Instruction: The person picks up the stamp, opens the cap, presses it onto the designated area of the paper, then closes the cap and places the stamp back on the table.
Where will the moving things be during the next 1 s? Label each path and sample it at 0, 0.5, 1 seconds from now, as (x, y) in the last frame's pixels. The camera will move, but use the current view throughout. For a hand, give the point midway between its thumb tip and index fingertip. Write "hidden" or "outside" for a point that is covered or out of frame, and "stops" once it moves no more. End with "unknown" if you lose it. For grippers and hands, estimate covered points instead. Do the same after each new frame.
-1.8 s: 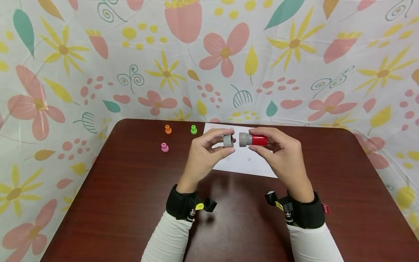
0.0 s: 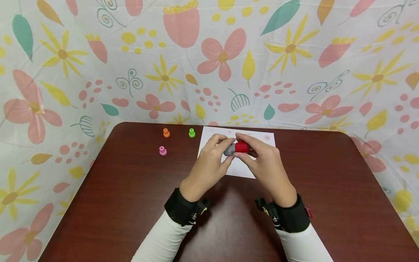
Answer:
red stamp with gray base: (240, 148) (207, 145) (190, 143)
gray stamp cap: (228, 151) (199, 147) hidden
left hand: (240, 147) (213, 146) (200, 145)

